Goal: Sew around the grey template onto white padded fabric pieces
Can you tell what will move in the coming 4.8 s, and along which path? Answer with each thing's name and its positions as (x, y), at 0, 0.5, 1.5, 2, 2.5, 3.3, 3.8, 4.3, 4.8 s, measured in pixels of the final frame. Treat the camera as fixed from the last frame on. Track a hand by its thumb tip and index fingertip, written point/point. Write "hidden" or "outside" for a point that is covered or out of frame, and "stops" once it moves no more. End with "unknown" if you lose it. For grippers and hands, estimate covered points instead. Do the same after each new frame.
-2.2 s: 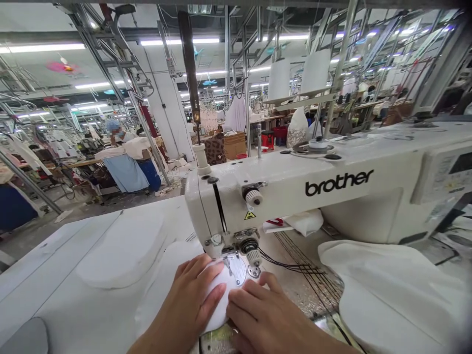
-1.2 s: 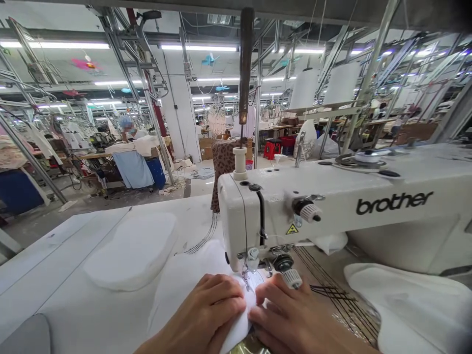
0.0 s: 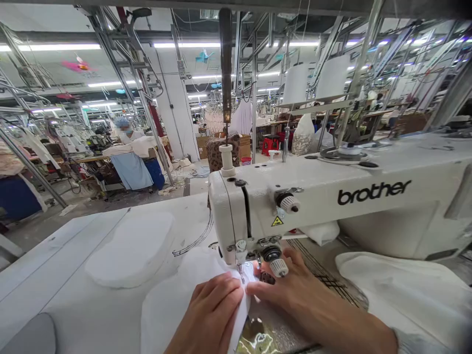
white padded fabric piece: (188, 305) (189, 309) (204, 319) (206, 314) (202, 313) (186, 320) (218, 334) (240, 328) (250, 326)
left hand: (236, 305)/(247, 294) (231, 304)/(244, 284) (230, 308)/(241, 283) (230, 288)/(236, 271) (228, 290)/(234, 270) (221, 330)/(237, 313) unknown
right hand: (270, 284)/(255, 294) (267, 282)/(258, 288) (260, 338)/(278, 353) (262, 317)/(276, 333) (262, 315)/(272, 332) outside (265, 353)/(275, 338) (265, 320)/(258, 314) (261, 298)/(260, 314)

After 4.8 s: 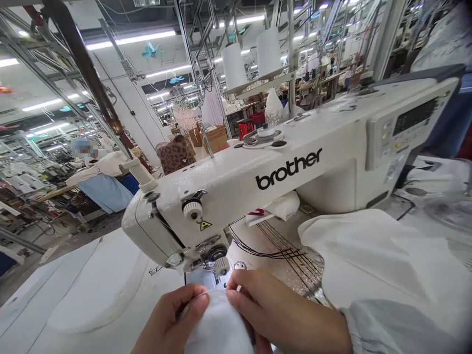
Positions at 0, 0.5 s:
left hand: (213, 290)/(207, 315) (222, 299)/(211, 289)

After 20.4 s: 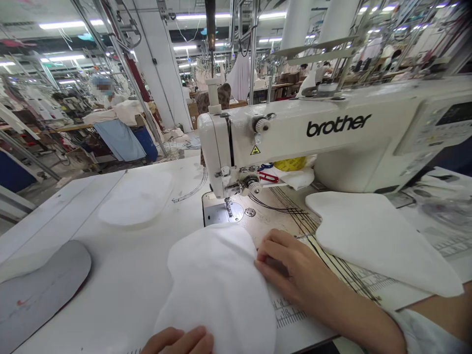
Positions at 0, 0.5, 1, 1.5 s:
white padded fabric piece: (218, 293) (214, 299) (216, 277) (220, 283)
right hand: (263, 259)/(262, 267) (260, 260)/(248, 259) (235, 288)/(230, 243) (241, 292)/(234, 240)

